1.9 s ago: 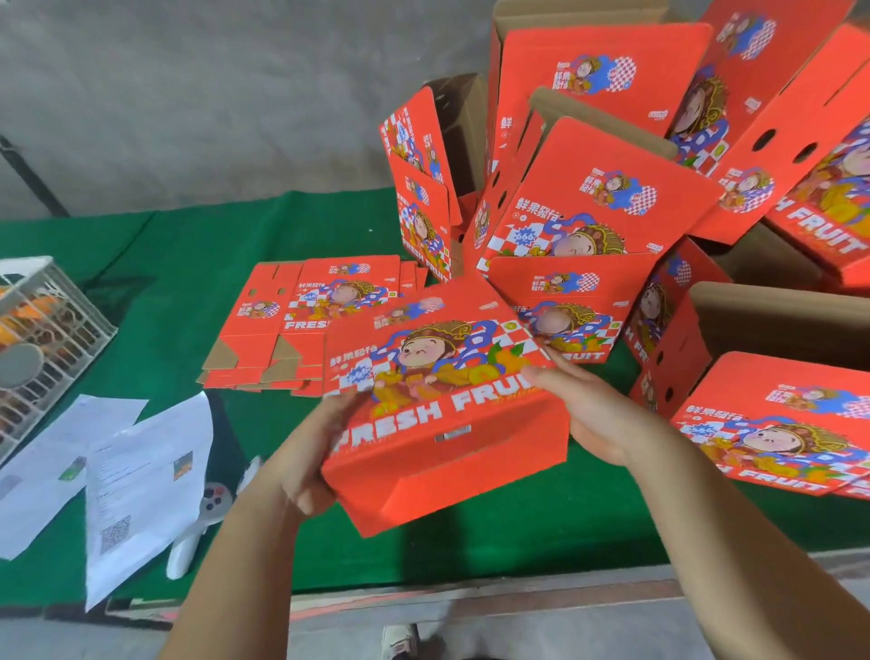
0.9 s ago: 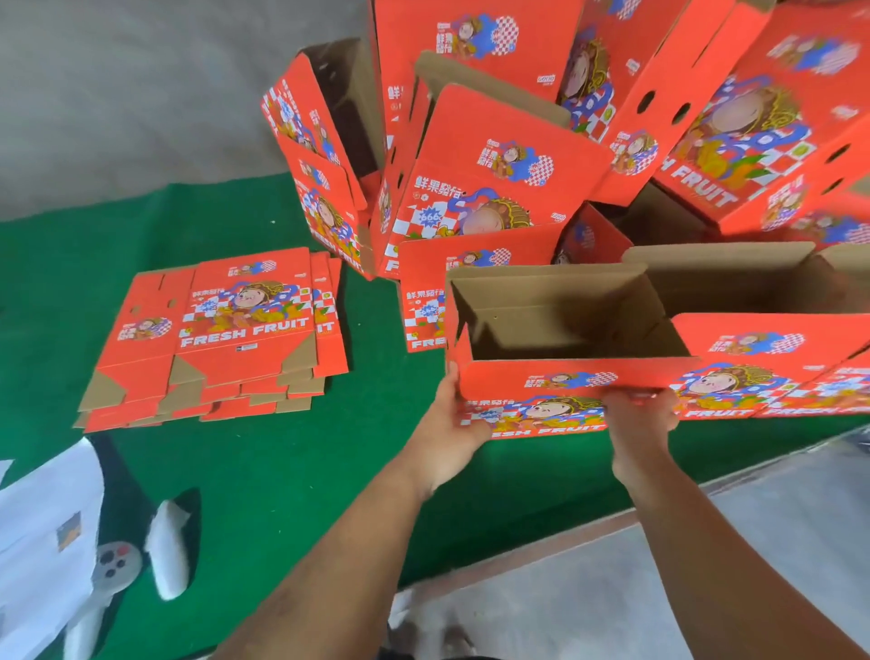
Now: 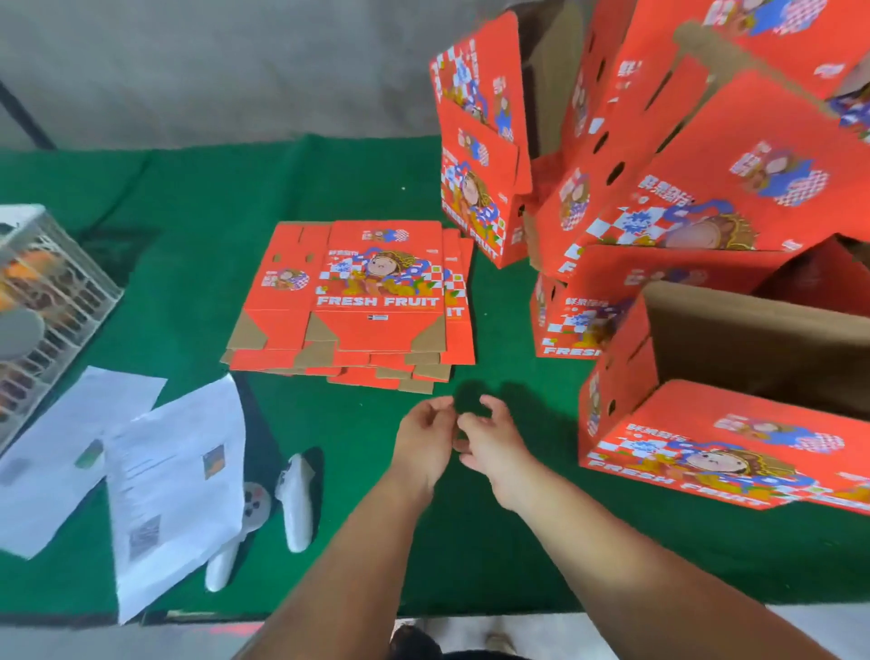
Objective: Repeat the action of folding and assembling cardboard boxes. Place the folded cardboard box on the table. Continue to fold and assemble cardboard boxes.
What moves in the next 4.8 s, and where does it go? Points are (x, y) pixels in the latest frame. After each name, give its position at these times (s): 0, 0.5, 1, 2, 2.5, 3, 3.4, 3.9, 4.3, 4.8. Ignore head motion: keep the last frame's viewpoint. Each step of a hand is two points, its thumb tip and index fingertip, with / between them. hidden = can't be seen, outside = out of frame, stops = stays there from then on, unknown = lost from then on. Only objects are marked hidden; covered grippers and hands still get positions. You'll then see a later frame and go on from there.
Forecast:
red FRESH FRUIT cardboard box: (347, 293) (347, 293) (352, 281) (441, 341) (434, 365) (421, 346) (439, 380) (449, 403) (450, 407) (451, 411)
left hand: (448, 410)/(457, 406) (350, 343)/(360, 332) (352, 332)/(351, 314) (338, 412)/(325, 388) (335, 427)/(308, 449) (249, 351)/(257, 355) (275, 348)/(260, 350) (264, 360)/(218, 327) (311, 334)/(302, 316) (396, 383)/(388, 318)
right hand: (462, 421)/(481, 396) (414, 339)/(414, 337) (423, 316)/(425, 317) (573, 375)/(556, 373) (572, 389)/(560, 385) (581, 314)/(568, 301) (614, 325)/(622, 304) (593, 354)/(568, 367) (554, 381)/(578, 357) (566, 399)/(568, 306)

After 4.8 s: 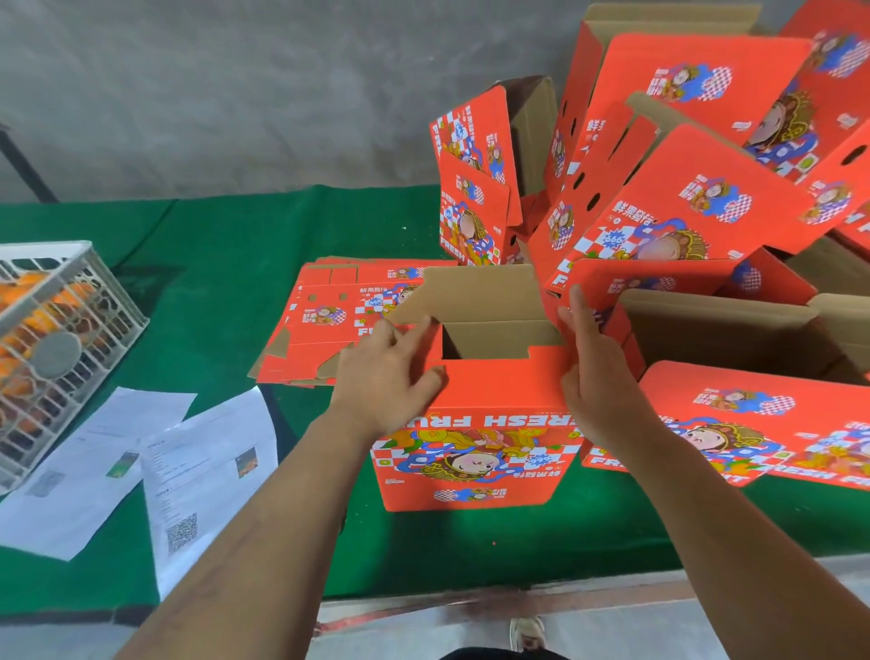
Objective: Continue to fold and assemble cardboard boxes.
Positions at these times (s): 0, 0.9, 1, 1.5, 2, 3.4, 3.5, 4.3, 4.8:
red FRESH FRUIT cardboard box: (476, 397) (478, 409) (475, 409) (483, 389) (457, 321) (803, 195) (847, 188) outside outside
left hand: (437, 363)/(426, 315) (452, 366)/(411, 324) (452, 362)/(411, 323) (399, 302)/(401, 331) (396, 352)/(390, 345) (698, 276)/(655, 210) (723, 264)/(686, 196) (701, 292)/(695, 256) (701, 326)/(679, 266)
right hand: (575, 374)/(572, 295) (500, 373)/(545, 320) (497, 369)/(542, 318) (542, 307)/(559, 302) (554, 344)/(557, 299) (849, 262)/outside outside (737, 308)/(779, 280) (806, 334)/outside

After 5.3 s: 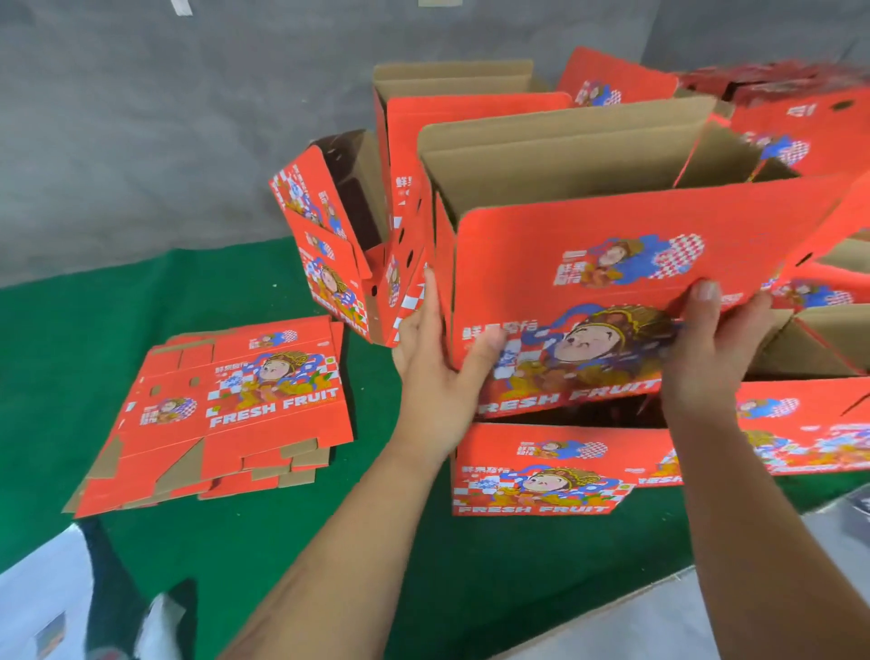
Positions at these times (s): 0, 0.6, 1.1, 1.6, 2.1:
red FRESH FRUIT cardboard box: (618, 265) (634, 265) (628, 286) (639, 331) (626, 370)
left hand: (493, 329)/(434, 275) (513, 330)/(454, 267) (483, 382)/(470, 350) (459, 403)/(453, 393) (396, 486)/(402, 462)
right hand: (710, 288)/(718, 271) (709, 344)/(740, 325) (679, 361)/(718, 358) (577, 418)/(615, 401) (468, 491)/(456, 467)

